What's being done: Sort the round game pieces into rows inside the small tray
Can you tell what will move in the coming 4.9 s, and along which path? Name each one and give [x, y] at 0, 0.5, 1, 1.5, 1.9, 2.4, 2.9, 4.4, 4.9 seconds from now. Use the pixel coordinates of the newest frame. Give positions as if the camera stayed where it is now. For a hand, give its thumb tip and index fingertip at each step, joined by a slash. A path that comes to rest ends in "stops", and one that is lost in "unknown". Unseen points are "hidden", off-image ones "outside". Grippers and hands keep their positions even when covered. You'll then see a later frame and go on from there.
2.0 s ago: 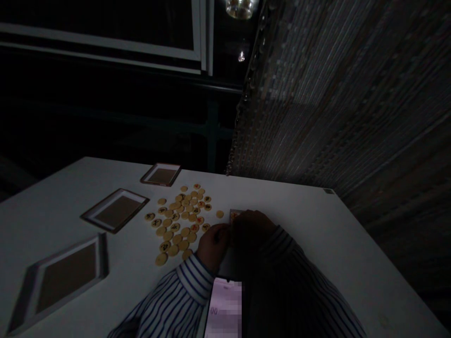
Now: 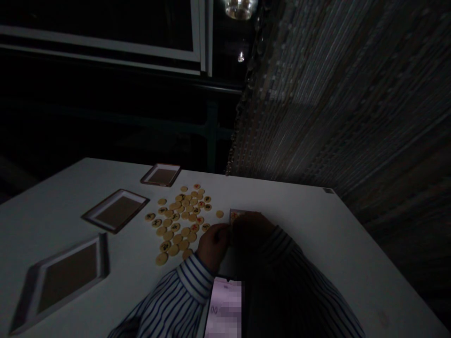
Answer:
round wooden game piece: hidden hidden hidden hidden hidden hidden hidden [213, 208] [222, 212]
left hand: [227, 232]/[229, 227] [227, 231]/[230, 227] [216, 222]/[215, 217] [194, 215]/[196, 209] [198, 211]/[198, 209] [200, 209]/[200, 206] [201, 207]/[204, 203] [214, 211]/[213, 200] [225, 216]/[223, 205]
right hand: [234, 234]/[240, 232] [236, 233]/[239, 227] [241, 214]/[238, 212] [228, 215]/[225, 211] [223, 217]/[220, 212] unknown

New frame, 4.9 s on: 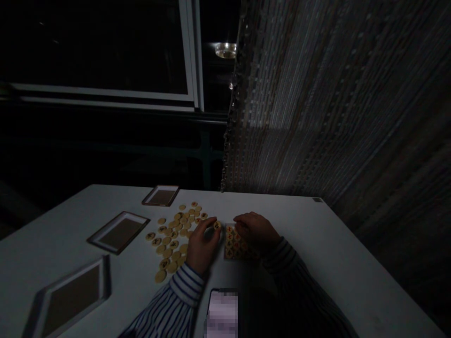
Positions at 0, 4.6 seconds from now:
round wooden game piece: [216, 225] [224, 236]
left hand: [218, 229]/[216, 220] [223, 238]/[222, 236]

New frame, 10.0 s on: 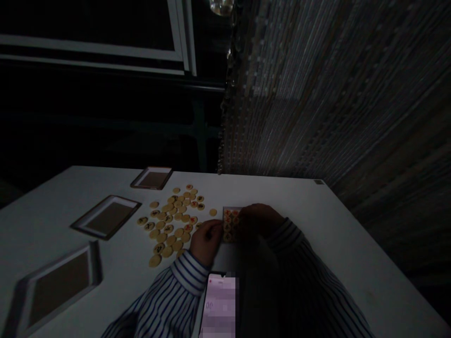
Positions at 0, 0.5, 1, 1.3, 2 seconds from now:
left hand: [220, 228]/[222, 224] [220, 228]/[222, 224] [220, 228]/[222, 225] [217, 227]/[220, 224] [168, 251]/[168, 243]
right hand: [242, 224]/[242, 219] [247, 216]/[246, 215] [246, 215]/[245, 215] [243, 212]/[242, 212] [227, 218]/[226, 217]

